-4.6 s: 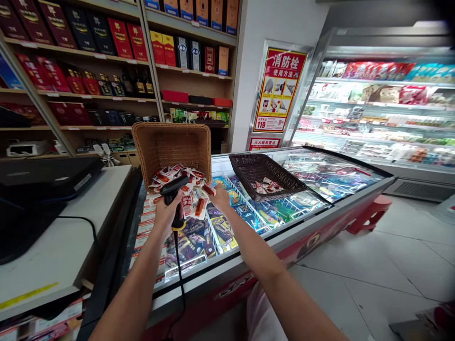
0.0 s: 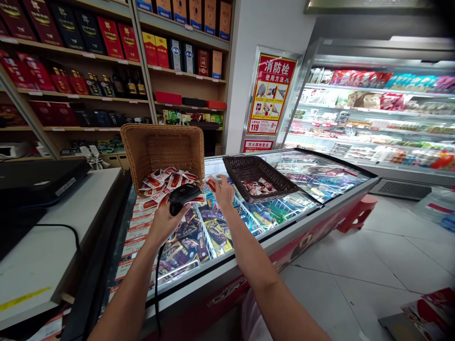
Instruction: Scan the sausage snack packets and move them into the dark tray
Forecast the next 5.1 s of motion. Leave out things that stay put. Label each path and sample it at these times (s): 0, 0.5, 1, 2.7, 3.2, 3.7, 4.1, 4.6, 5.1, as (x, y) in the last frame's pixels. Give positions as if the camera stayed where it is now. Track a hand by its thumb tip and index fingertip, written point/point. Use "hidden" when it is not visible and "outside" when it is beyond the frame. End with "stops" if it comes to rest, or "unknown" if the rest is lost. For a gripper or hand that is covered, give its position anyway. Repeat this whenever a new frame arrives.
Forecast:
black handheld barcode scanner: (183, 196) (134, 192) (137, 193) hidden (183, 195) (183, 193) (194, 182) (144, 196) (161, 195)
sausage snack packet: (212, 185) (252, 176) hidden hidden hidden hidden hidden hidden hidden
sausage snack packet: (198, 200) (198, 200) (198, 200) (212, 176) (210, 178) (222, 170) (263, 184) stops
sausage snack packet: hidden hidden hidden hidden hidden hidden hidden (178, 214) (200, 186)
left hand: (190, 207)/(179, 215) (151, 190)/(145, 199) (151, 190)/(147, 201) unknown
right hand: (216, 179)/(215, 179) (252, 172)/(258, 169) (198, 199)/(204, 196) (221, 180)/(223, 180) (220, 180)/(222, 180) (229, 173)/(234, 175) (243, 174)/(247, 170) (167, 225)/(176, 204) (206, 183)/(206, 185)

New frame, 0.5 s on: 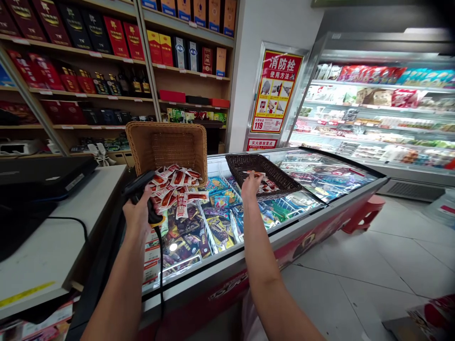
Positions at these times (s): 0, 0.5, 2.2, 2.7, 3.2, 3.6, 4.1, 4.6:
black handheld barcode scanner: (139, 188) (141, 189) hidden (185, 191) (185, 190) (196, 179) (148, 192) (164, 191)
sausage snack packet: (198, 197) (198, 197) (214, 174) (212, 175) (224, 168) (266, 182) stops
sausage snack packet: hidden hidden hidden hidden hidden hidden (181, 210) (202, 183)
right hand: (255, 170)/(261, 167) (200, 196)/(206, 193) (223, 177)/(225, 178) (222, 177)/(224, 178) (232, 171)/(236, 172) (245, 172)/(249, 168) (170, 221)/(179, 201) (208, 180)/(208, 183)

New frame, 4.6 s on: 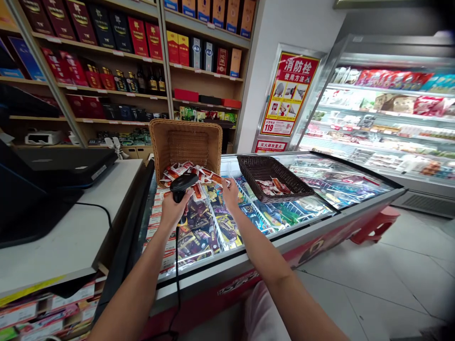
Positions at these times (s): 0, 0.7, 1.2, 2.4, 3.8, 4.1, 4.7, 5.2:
black handheld barcode scanner: (183, 185) (191, 188) (205, 180) hidden (192, 187) (182, 181) (147, 181) (166, 180)
sausage snack packet: (217, 180) (217, 177) (244, 167) (267, 178) (267, 178) hidden hidden hidden
left hand: (193, 192)/(186, 200) (200, 197)/(191, 204) (215, 186)/(206, 193) unknown
right hand: (222, 177)/(222, 180) (226, 177)/(225, 178) (250, 170)/(247, 171) (228, 181)/(226, 181) (230, 180)/(227, 181) unknown

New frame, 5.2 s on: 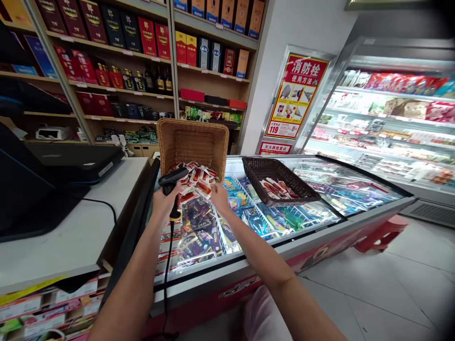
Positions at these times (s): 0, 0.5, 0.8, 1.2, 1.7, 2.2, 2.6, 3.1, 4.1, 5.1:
black handheld barcode scanner: (172, 180) (195, 187) (196, 188) (196, 188) (210, 183) (250, 165) (188, 174) (153, 186) (198, 185) (198, 184)
sausage snack packet: (203, 189) (221, 180) (220, 181) (219, 181) (240, 174) (277, 181) hidden hidden hidden hidden
sausage snack packet: hidden hidden hidden hidden hidden hidden hidden (185, 202) (229, 176) (230, 175)
left hand: (183, 184)/(177, 192) (203, 195)/(193, 204) (204, 196)/(194, 204) (204, 196)/(193, 204) (219, 190)/(207, 196) (258, 173)/(245, 177) (199, 178)/(189, 185) (168, 188)/(160, 196) (209, 190)/(199, 196) (208, 192)/(199, 197)
right hand: (211, 185)/(208, 191) (232, 181)/(228, 184) (231, 181)/(227, 184) (231, 182)/(227, 183) (249, 176)/(242, 179) (270, 179)/(273, 177) (220, 186)/(217, 185) (191, 188)/(190, 195) (234, 183)/(228, 186) (235, 184)/(229, 186)

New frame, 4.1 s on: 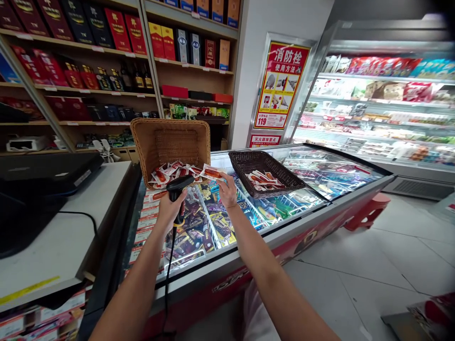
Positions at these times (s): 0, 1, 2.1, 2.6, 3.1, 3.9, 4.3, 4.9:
black handheld barcode scanner: (178, 187) (179, 185) hidden (143, 185) (142, 185) (157, 185) (163, 184) (176, 185)
sausage snack packet: (213, 173) (214, 172) (257, 176) hidden hidden hidden hidden hidden
sausage snack packet: hidden hidden hidden hidden (191, 176) (211, 179) stops
right hand: (218, 180)/(213, 184) (219, 181)/(214, 183) (260, 179)/(256, 173) (206, 178)/(202, 176) (194, 175)/(193, 171) (213, 185)/(213, 185) (220, 188)/(212, 186) (218, 183)/(212, 190)

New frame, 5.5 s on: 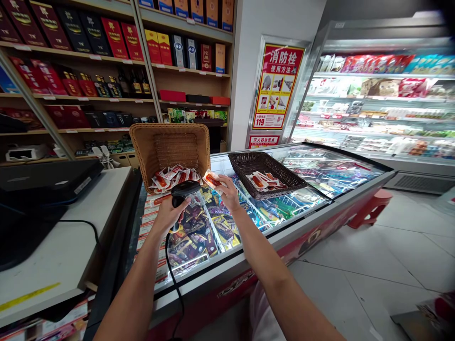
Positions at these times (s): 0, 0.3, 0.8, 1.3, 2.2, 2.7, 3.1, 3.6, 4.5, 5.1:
black handheld barcode scanner: (183, 192) (181, 191) (129, 191) (121, 191) (176, 190) (182, 191) (190, 191) (192, 192) (133, 189) (119, 192)
sausage snack packet: (175, 204) (175, 204) (175, 204) (170, 208) (204, 189) (221, 179) (217, 179) (217, 179) hidden hidden
left hand: (192, 201)/(182, 209) (191, 199)/(181, 207) (144, 189)/(138, 198) (134, 190)/(132, 200) (187, 196)/(176, 203) (193, 199)/(183, 205) (196, 201)/(188, 207) (198, 202)/(189, 210) (147, 187)/(141, 197) (134, 190)/(132, 199)
right hand: (218, 187)/(213, 192) (225, 185)/(217, 187) (255, 176)/(255, 169) (168, 200)/(177, 195) unknown

